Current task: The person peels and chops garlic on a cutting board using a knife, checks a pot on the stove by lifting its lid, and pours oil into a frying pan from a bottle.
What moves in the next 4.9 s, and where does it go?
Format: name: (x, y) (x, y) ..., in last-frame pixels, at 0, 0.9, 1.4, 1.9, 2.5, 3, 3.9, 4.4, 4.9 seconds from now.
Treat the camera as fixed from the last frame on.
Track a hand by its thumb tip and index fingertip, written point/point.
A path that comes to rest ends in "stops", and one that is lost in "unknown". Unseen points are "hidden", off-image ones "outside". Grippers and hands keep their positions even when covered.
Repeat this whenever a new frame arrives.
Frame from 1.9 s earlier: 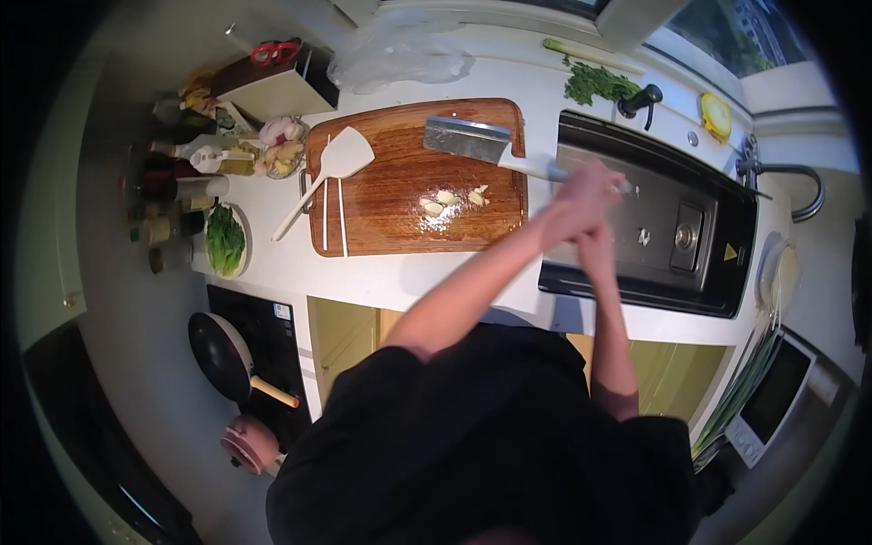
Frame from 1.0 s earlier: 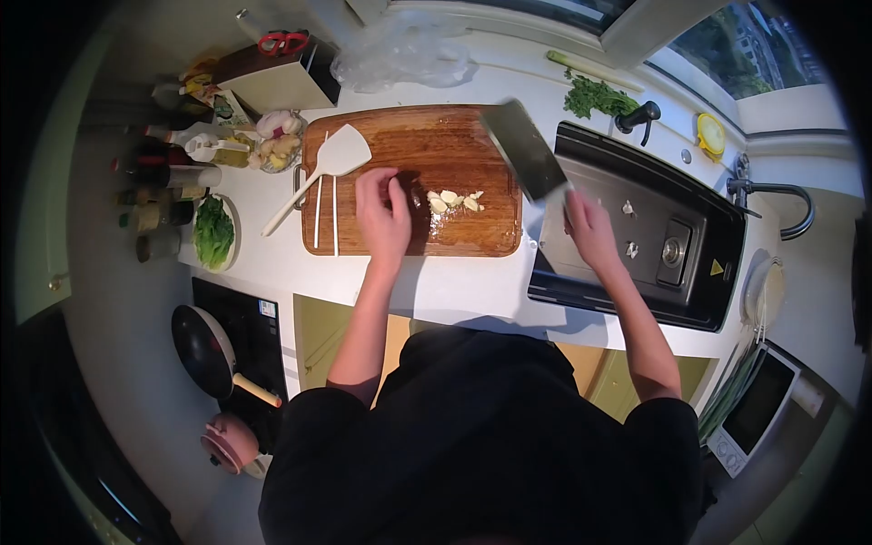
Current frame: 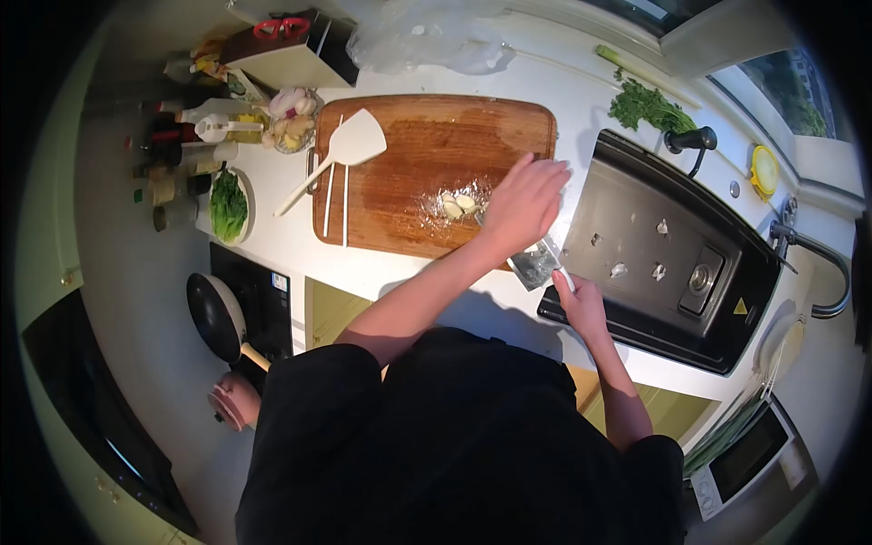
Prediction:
cleaver with white handle: (533, 256) (509, 235) (511, 228) (480, 230) (469, 244) (466, 246) (464, 222) stops
left hand: (551, 194)/(557, 171) (517, 171)/(499, 133) (453, 195)/(439, 178) (322, 267)/(317, 255) (418, 187)/(418, 165) (495, 173)/(492, 135) (437, 221)/(437, 213) (452, 214)/(453, 209) (450, 215)/(452, 209)
right hand: (554, 271)/(559, 286) (536, 248)/(552, 260) (528, 237)/(538, 247) (518, 263)/(523, 262) (495, 267)/(507, 288) (487, 267)/(496, 278) (492, 261)/(505, 270) (497, 249)/(514, 268) (496, 251)/(512, 268)

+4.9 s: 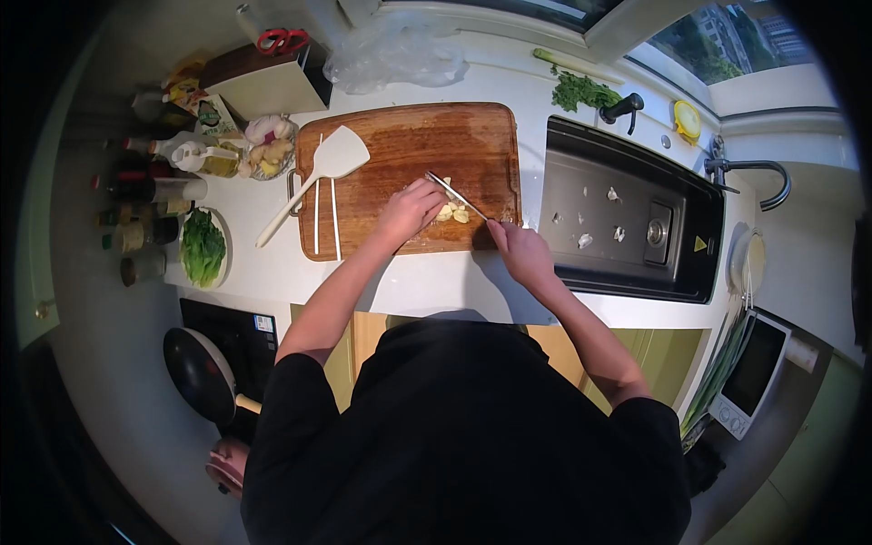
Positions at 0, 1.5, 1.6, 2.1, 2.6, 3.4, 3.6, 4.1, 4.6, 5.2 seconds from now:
cleaver with white handle: (461, 199) (461, 208) (455, 203) (450, 193) (449, 190) (443, 192) (446, 189) (444, 193) (448, 199) (447, 191)
pile of peeled garlic: (452, 210) (452, 201) (452, 199) (439, 191) (437, 193) (444, 191) stops
left hand: (442, 204)/(443, 199) (454, 229)/(456, 223) (453, 224)/(454, 218) (433, 212)/(431, 206) (423, 204)/(420, 197) (429, 194)/(429, 189) (428, 197)/(427, 191) (429, 207)/(433, 201) (440, 207)/(436, 201) (421, 204)/(429, 197)
right hand: (492, 224)/(505, 241) (488, 234)/(502, 250) (485, 232)/(499, 247) (479, 224)/(492, 240) (479, 220)/(487, 233) (474, 221)/(488, 239) stops

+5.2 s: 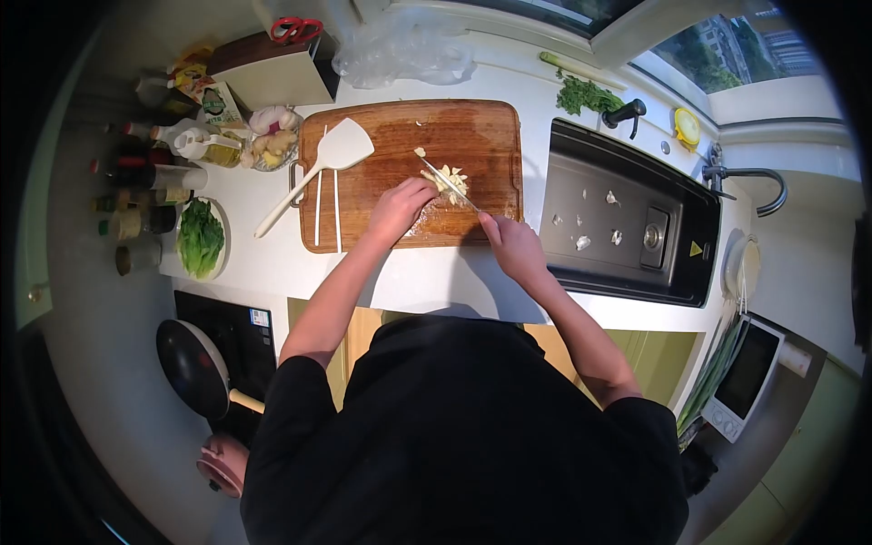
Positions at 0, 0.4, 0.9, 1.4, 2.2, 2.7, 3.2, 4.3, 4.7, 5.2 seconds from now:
cleaver with white handle: (452, 187) (453, 187) (448, 192) (472, 172) (456, 177) (449, 178) (441, 178) (448, 178) (444, 178) (434, 179)
left hand: (425, 200)/(434, 192) (424, 197)/(433, 189) (415, 187)/(417, 181) (416, 174)/(418, 166) (426, 178)/(425, 174) (418, 181)/(418, 177) (428, 185)/(426, 181) (435, 197)/(433, 192) stops
right hand: (482, 217)/(496, 236) (481, 218)/(494, 238) (476, 217)/(491, 236) (500, 201)/(502, 236) (481, 204)/(493, 225) (478, 207)/(494, 228) (473, 204)/(489, 224) (476, 206)/(488, 228) (473, 207)/(485, 228) (463, 207)/(479, 228)

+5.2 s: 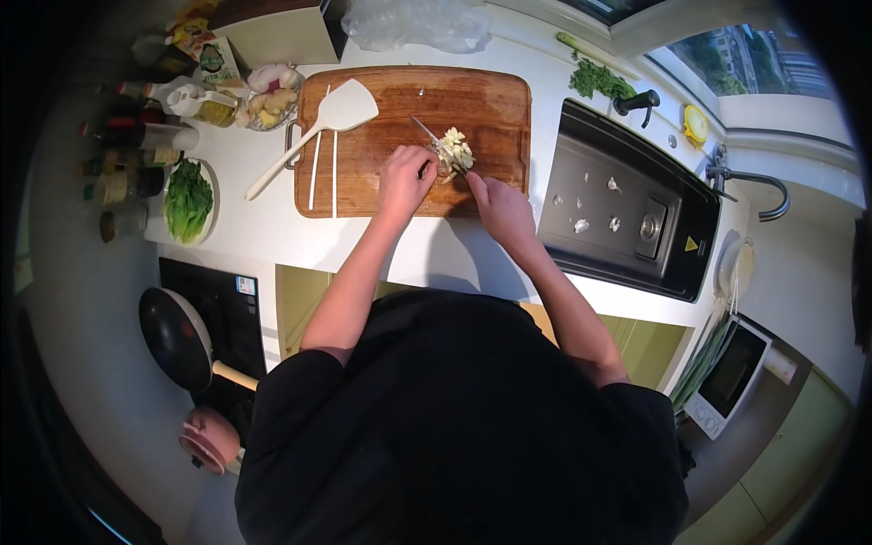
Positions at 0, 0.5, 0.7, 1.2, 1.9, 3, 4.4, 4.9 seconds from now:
cleaver with white handle: (441, 146) (454, 139) (468, 134) (477, 131) (490, 155) (458, 143) (456, 143) (444, 163)
left hand: (434, 165)/(433, 161) (439, 155)/(439, 148) (447, 159)/(454, 151) (453, 176)/(460, 167) (424, 146)/(435, 133) (420, 134)/(417, 130) (431, 173)/(428, 168) (415, 174)/(413, 170)
right hand: (471, 177)/(484, 200) (481, 171)/(486, 200) (495, 164)/(492, 203) (509, 154)/(499, 194) (501, 193)/(499, 210) (486, 172)/(497, 196) (486, 177)/(494, 201) (474, 195)/(487, 217)

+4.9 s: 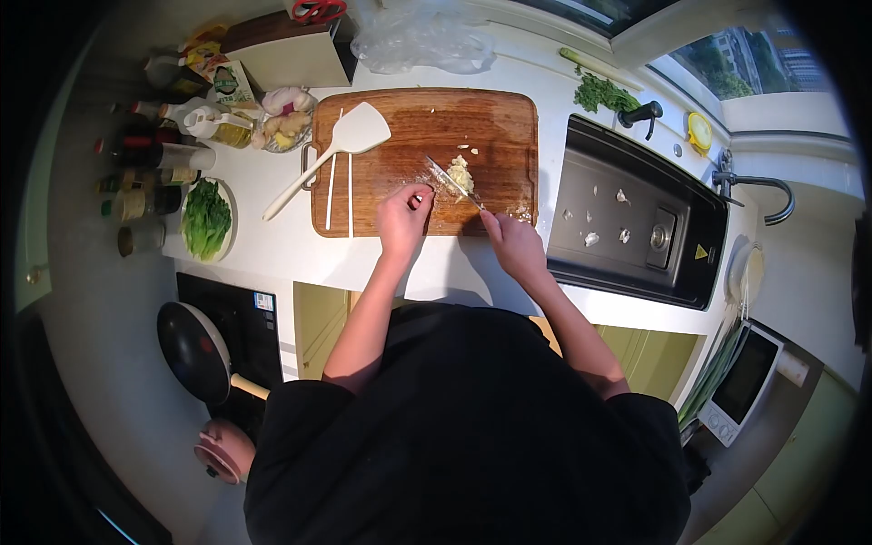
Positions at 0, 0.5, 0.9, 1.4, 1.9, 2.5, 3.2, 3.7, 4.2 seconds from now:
cleaver with white handle: (455, 184) (470, 177) (483, 172) (491, 159) (490, 158) (493, 169) (474, 207) stops
left hand: (428, 195)/(425, 191) (440, 195)/(437, 192) (438, 178)/(453, 143) (453, 202)/(487, 179) (448, 216)/(474, 191) (444, 195)/(469, 168) (461, 187)/(441, 166) (483, 195)/(453, 177) (460, 182)/(431, 172)
right hand: (485, 214)/(497, 235) (496, 210)/(502, 232) (514, 200)/(511, 235) (524, 183)/(513, 223) (523, 179)/(514, 217) (534, 191)/(530, 231) (508, 241)/(529, 227) (504, 237)/(521, 217) (512, 238)/(531, 224)

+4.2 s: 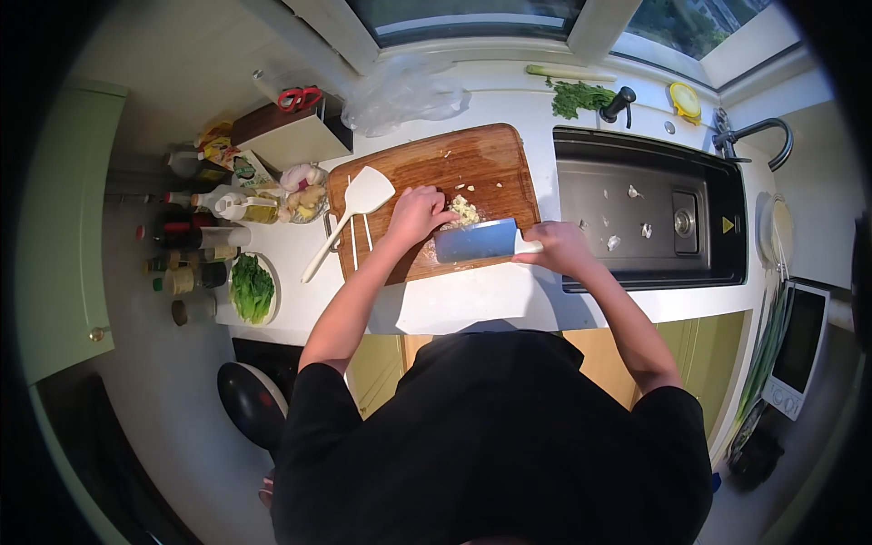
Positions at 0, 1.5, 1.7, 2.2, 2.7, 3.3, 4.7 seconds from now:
cleaver with white handle: (480, 240) (480, 172) (478, 167) (480, 168) (480, 168) (480, 168) hidden
black stove knob: hidden hidden hidden (330, 437) (330, 437) (331, 416) (311, 454)
left hand: (460, 219)/(432, 217) (435, 212)/(439, 207) (447, 200)/(449, 197) (478, 169)/(471, 159) (314, 387)/(303, 388) (326, 436)/(316, 438) (319, 432)/(317, 441)
right hand: (517, 260)/(533, 243) (514, 194)/(525, 181) (512, 187)/(518, 169) (651, 214)/(663, 195) (471, 262)/(473, 246) (417, 386)/(424, 387) (547, 372)/(547, 375)

